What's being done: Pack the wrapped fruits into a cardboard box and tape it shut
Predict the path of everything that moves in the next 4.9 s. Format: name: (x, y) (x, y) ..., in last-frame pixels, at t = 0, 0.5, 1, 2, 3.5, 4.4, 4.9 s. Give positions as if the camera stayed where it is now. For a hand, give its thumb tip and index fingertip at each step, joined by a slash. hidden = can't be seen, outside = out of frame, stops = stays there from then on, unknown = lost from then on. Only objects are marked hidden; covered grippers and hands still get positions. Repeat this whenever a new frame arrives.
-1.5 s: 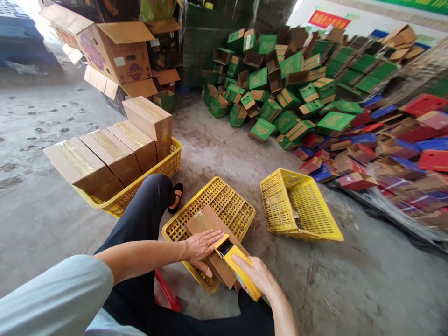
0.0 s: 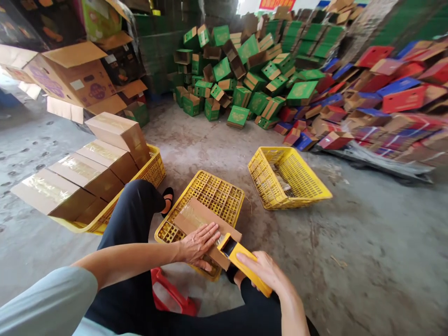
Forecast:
small brown cardboard box: (207, 232) (206, 235) (206, 235) (204, 236) (206, 233) (208, 235) (207, 245)
yellow tape dispenser: (244, 263) (244, 264) (257, 273) (261, 281) (270, 293) (259, 277) (253, 272)
left hand: (211, 273)/(221, 235) (212, 278)/(224, 239) (214, 279)/(225, 239) (219, 290)/(235, 253) (234, 269)/(248, 250) (226, 240)/(234, 225) unknown
right hand: (239, 258)/(247, 267) (238, 255)/(246, 270) (248, 262)/(258, 277) (256, 273)/(262, 285) (270, 291)/(273, 301) (248, 269)/(261, 288) (244, 262)/(253, 278)

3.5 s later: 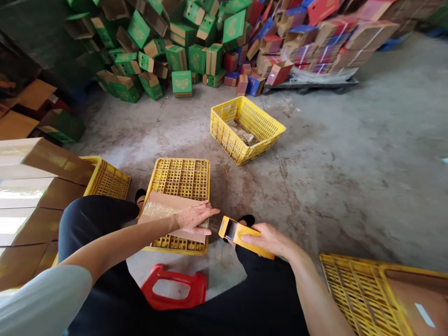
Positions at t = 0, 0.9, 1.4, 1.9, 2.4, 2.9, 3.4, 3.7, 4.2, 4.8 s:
small brown cardboard box: (174, 217) (174, 219) (182, 226) (188, 233) (118, 242) (139, 236) (138, 234) (132, 239) (134, 236) (141, 235)
yellow tape dispenser: (245, 238) (233, 230) (226, 229) (203, 237) (151, 233) (156, 244) (181, 251) (176, 255) (184, 254) (207, 259)
left hand: (211, 234)/(220, 211) (194, 214)/(198, 196) unknown
right hand: (243, 237)/(250, 242) (222, 228)/(238, 237) (215, 225)/(229, 232) (186, 235)/(213, 242) (138, 226)/(162, 241) (140, 236)/(167, 248) (163, 240)/(193, 245) (158, 246)/(187, 256) (165, 248)/(194, 255) (196, 256)/(220, 259)

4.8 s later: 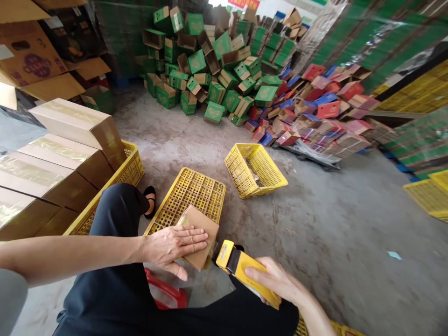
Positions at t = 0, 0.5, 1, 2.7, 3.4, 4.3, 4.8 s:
small brown cardboard box: (197, 236) (196, 235) (197, 235) hidden (184, 228) stops
yellow tape dispenser: (247, 273) (245, 272) (246, 276) (217, 237) (194, 218) (204, 228) (210, 231)
left hand: (186, 282)/(209, 243) (196, 296)/(222, 256) (196, 287)/(220, 255) unknown
right hand: (245, 267)/(252, 276) (241, 269)/(245, 275) (250, 277)/(248, 280) (209, 228)/(219, 242) (187, 211)/(195, 222) (198, 220)/(204, 230) (203, 224)/(209, 234)

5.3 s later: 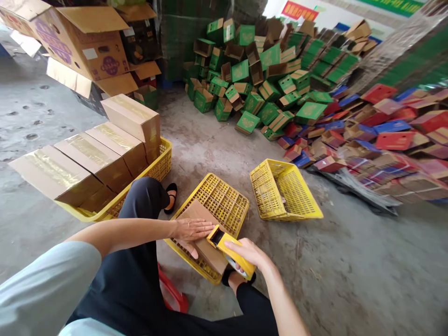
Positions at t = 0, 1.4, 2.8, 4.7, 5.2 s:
small brown cardboard box: (204, 236) (207, 239) (211, 242) (214, 246) (202, 237)
yellow tape dispenser: (232, 251) (243, 268) (263, 290) (262, 298) (258, 290)
left hand: (198, 254)/(213, 231) (203, 272)/(224, 246) (206, 279)/(229, 257) (219, 276)/(236, 259) (198, 205)/(190, 209)
right hand: (225, 241)/(231, 255) (240, 260)/(245, 273) (260, 284)/(261, 292) (256, 294)/(262, 310) (244, 280)/(255, 296)

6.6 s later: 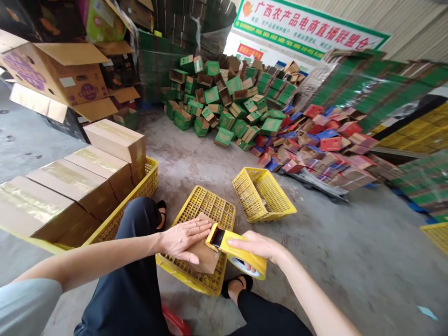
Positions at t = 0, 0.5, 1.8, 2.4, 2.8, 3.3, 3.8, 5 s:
small brown cardboard box: (200, 246) (207, 243) (211, 247) (212, 246) (215, 249) (199, 244) (199, 254) (211, 252)
yellow tape dispenser: (237, 251) (254, 263) (269, 284) (262, 285) (257, 288) (241, 277) hidden (223, 251)
left hand: (198, 264)/(214, 229) (196, 263)/(213, 229) (206, 282)/(229, 252) (218, 285)/(233, 266) (218, 276)/(233, 256) (204, 218)/(196, 227) (202, 226)/(200, 244) (195, 259)/(205, 233)
right hand: (228, 240)/(238, 255) (245, 252)/(252, 266) (268, 276)/(267, 284) (266, 281)/(259, 288) (260, 286)/(255, 293) (235, 270)/(240, 281) unknown

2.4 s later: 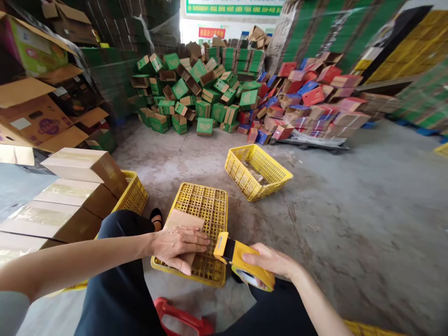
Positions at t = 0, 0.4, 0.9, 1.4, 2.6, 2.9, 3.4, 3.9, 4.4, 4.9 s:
small brown cardboard box: (183, 238) (186, 240) (180, 240) (179, 250) (198, 243) stops
yellow tape dispenser: (244, 261) (245, 266) (229, 259) hidden (208, 238) (209, 239) (219, 242) (222, 246) (227, 249) (232, 252)
left hand: (191, 277)/(210, 251) (191, 267)/(209, 241) (175, 212)/(177, 223) (173, 221)/(182, 239) (183, 256)/(189, 227) (182, 254)/(189, 227) (187, 261)/(195, 231) (189, 267)/(200, 237) (197, 272)/(206, 239) (200, 273)/(210, 241)
right hand: (243, 256)/(245, 265) (245, 263)/(247, 271) (221, 255)/(229, 264) unknown

